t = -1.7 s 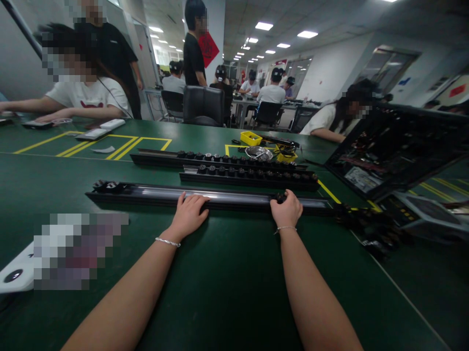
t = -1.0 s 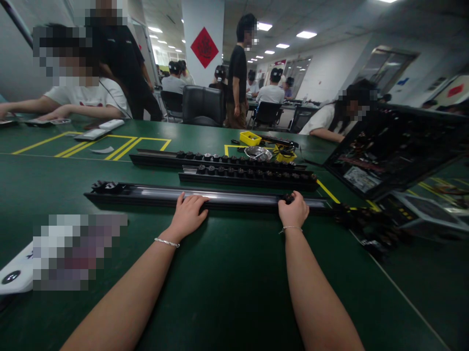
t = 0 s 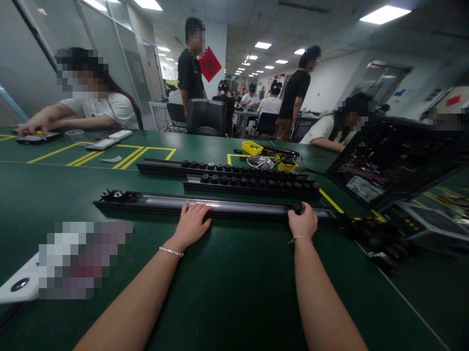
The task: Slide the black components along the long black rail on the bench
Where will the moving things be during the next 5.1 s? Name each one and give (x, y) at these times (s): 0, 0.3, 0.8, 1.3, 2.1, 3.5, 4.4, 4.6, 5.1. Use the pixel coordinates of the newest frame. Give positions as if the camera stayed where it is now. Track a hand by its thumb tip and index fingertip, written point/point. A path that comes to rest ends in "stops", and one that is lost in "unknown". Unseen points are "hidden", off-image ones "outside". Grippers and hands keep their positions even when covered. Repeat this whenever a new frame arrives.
black round slider component: (298, 208) (298, 208) (298, 207) (302, 209) (310, 209) (317, 210) (320, 211) stops
right hand: (293, 211)/(302, 203) (292, 211)/(300, 203) (292, 211)/(300, 201) (296, 211)/(303, 202) (303, 212)/(311, 203) (310, 212)/(316, 204) (313, 213)/(317, 207) unknown

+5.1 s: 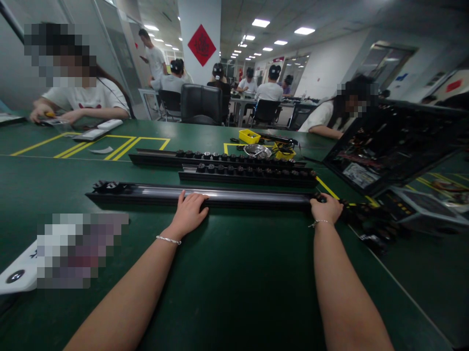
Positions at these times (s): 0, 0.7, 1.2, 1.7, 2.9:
black round slider component: (319, 197) (322, 197) (326, 198) (330, 197) hidden

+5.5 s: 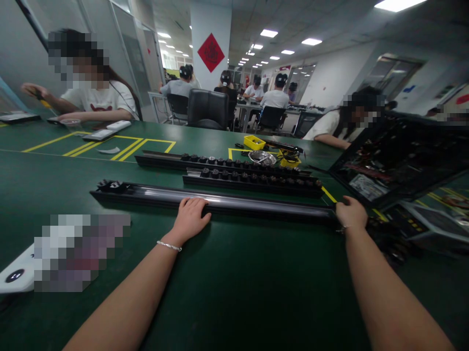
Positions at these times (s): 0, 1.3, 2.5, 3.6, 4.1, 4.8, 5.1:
black round slider component: (125, 187) (129, 189) (139, 190) (144, 189) (151, 190) (155, 190) (160, 189)
left hand: (208, 212)/(208, 205) (136, 190)/(124, 180) (150, 190)/(125, 187) (152, 191)/(137, 187) (158, 192)/(146, 186) (164, 191)/(152, 185) (167, 189)/(156, 183)
right hand: (339, 202)/(340, 198) (281, 208)/(279, 199) (279, 207)/(277, 200) (275, 207)/(271, 199) stops

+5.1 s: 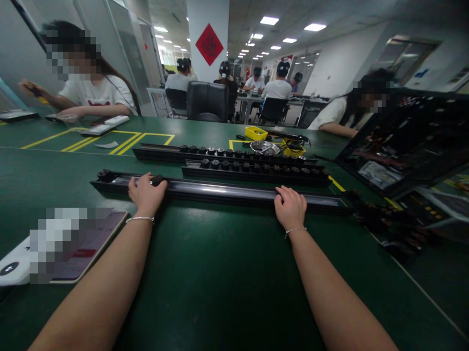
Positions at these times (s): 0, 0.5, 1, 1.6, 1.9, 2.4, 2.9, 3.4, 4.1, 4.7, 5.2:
black round slider component: (158, 180) (158, 181) (159, 183) (165, 183) (166, 183) (171, 184) (172, 184) (175, 185) (182, 186) (186, 186) (189, 185)
left hand: (165, 181)/(153, 176) (165, 181)/(154, 176) (166, 184)/(156, 180) (172, 184)/(165, 180) (173, 185)/(165, 180) (177, 185)/(170, 181) (179, 186)/(171, 181) (183, 186)/(177, 183) (183, 187)/(181, 185) (187, 190)/(186, 184) (187, 190)/(190, 183)

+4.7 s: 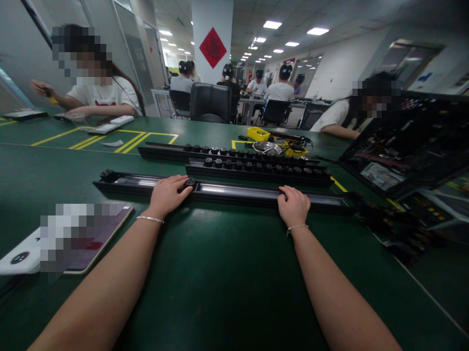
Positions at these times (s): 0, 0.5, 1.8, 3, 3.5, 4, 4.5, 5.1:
black round slider component: (190, 183) (193, 183) (200, 183) (208, 184) (209, 185) stops
left hand: (191, 187)/(190, 181) (191, 188)/(194, 180) (197, 190)/(197, 182) (213, 194)/(204, 179) (213, 194)/(206, 179) (215, 195)/(205, 181) stops
right hand: (283, 196)/(279, 189) (283, 196)/(278, 189) (281, 195)/(276, 188) (256, 202)/(255, 193) stops

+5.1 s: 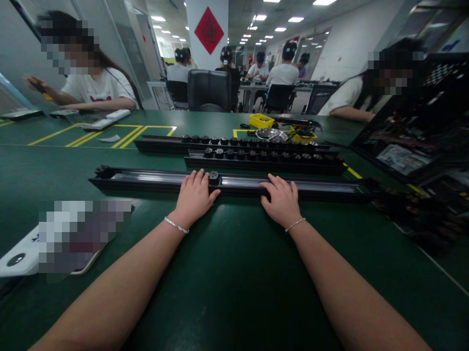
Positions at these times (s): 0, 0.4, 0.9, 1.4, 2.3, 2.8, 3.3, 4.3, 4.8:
black round slider component: (214, 177) (220, 177) (222, 178) (229, 178) (232, 179) (236, 178) (239, 179) (243, 179) (246, 179)
left hand: (219, 190)/(209, 174) (223, 193)/(215, 175) (222, 194)/(217, 177) (223, 194)/(222, 177) stops
right hand: (264, 196)/(260, 186) (255, 201)/(252, 182) (254, 201)/(251, 184) (244, 202)/(238, 185) (245, 198)/(237, 185) (248, 198)/(239, 185) (253, 196)/(243, 185) (257, 196)/(247, 186) (261, 196)/(250, 186)

